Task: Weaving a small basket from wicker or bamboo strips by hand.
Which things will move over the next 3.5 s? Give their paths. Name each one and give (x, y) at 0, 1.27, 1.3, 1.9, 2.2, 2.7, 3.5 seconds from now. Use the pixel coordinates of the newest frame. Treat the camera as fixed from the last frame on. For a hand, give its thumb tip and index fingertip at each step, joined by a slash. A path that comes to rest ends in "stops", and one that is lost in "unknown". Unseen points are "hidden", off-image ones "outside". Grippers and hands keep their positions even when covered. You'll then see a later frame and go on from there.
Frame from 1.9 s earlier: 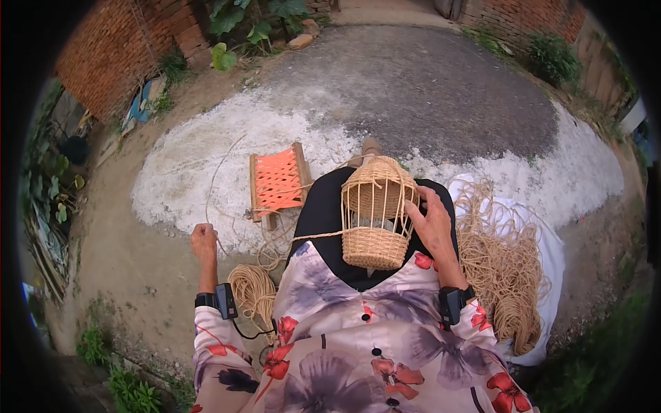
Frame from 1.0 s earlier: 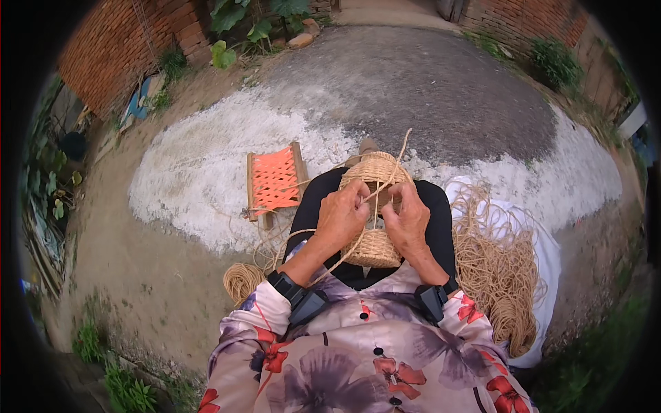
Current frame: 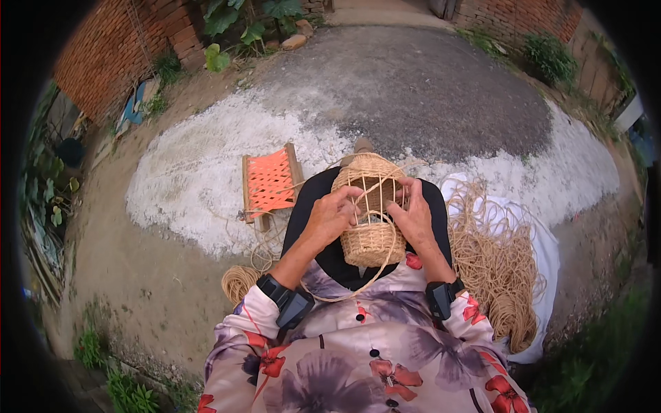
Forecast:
long tan weaving strand: (390, 229) (304, 229) (304, 229) (310, 230) (320, 214) (334, 185) (329, 199)
left hand: (354, 207)/(358, 196) (271, 232)/(270, 240) (270, 234)/(270, 243) (291, 234)/(291, 236) (322, 212)/(332, 214) (351, 206)/(350, 197) (311, 208)/(318, 201)
right hand: (391, 203)/(404, 182) (391, 209)/(404, 185) (392, 209)/(405, 185) (393, 213)/(406, 191) (396, 213)/(408, 193) (401, 212)/(409, 196) (387, 210)/(395, 188)

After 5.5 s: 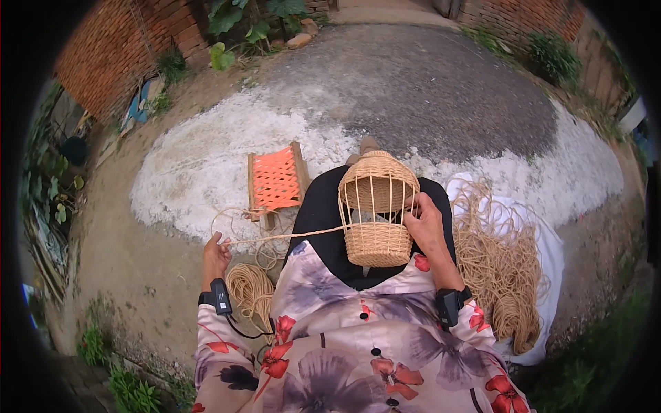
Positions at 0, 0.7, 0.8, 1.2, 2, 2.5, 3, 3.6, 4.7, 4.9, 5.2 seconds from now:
small woven wicker basket: (378, 209) (381, 208) (383, 206) (381, 208) (379, 211) (381, 210) (378, 204) (380, 205) (381, 206) (377, 206) (392, 201)
long tan weaving strand: (281, 236) (338, 203) (341, 200) (362, 176) (336, 199) (368, 199) (395, 204) (368, 200) (308, 223) (323, 223) (344, 247)
left hand: (225, 225)/(228, 226) (343, 206)/(352, 214) (354, 212)/(359, 221) (368, 207)/(368, 194) (323, 207)/(326, 206) (360, 200)/(362, 197) (375, 202)/(380, 196) (355, 202)/(354, 183) (241, 227)/(235, 231) (311, 211)/(309, 207) (349, 214)/(345, 228)
right hand: (409, 214)/(415, 203) (392, 200)/(393, 187) (401, 202)/(401, 190) (401, 206)/(400, 196) (409, 207)/(409, 198) (411, 205)/(413, 197) (394, 207)/(413, 190) (398, 206)/(416, 188) (393, 203)/(420, 178) (389, 203)/(413, 177) (418, 208)/(436, 189)

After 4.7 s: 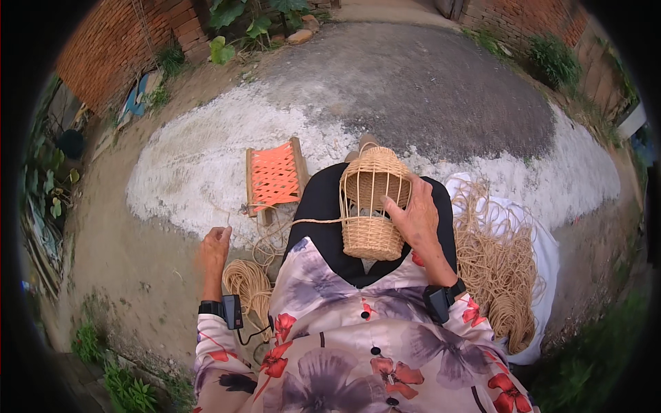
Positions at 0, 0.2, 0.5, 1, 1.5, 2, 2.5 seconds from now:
small woven wicker basket: (374, 203) (370, 204) (385, 199) (389, 198) (391, 198) (393, 198) (387, 201)
long tan weaving strand: (299, 222) (315, 222) (337, 246) (343, 237) (343, 232) (346, 236) (350, 192)
left hand: (232, 228)/(226, 233) (304, 211)/(302, 206) (342, 212)/(338, 227) (349, 213)/(347, 217) (357, 205)/(354, 208) (363, 203)/(354, 189) (359, 207)/(349, 190)
right hand: (386, 200)/(413, 175) (382, 201)/(406, 174) (412, 205)/(429, 185) (420, 205)/(435, 187) (422, 206)/(432, 188) (425, 204)/(433, 189) (423, 200)/(426, 189)

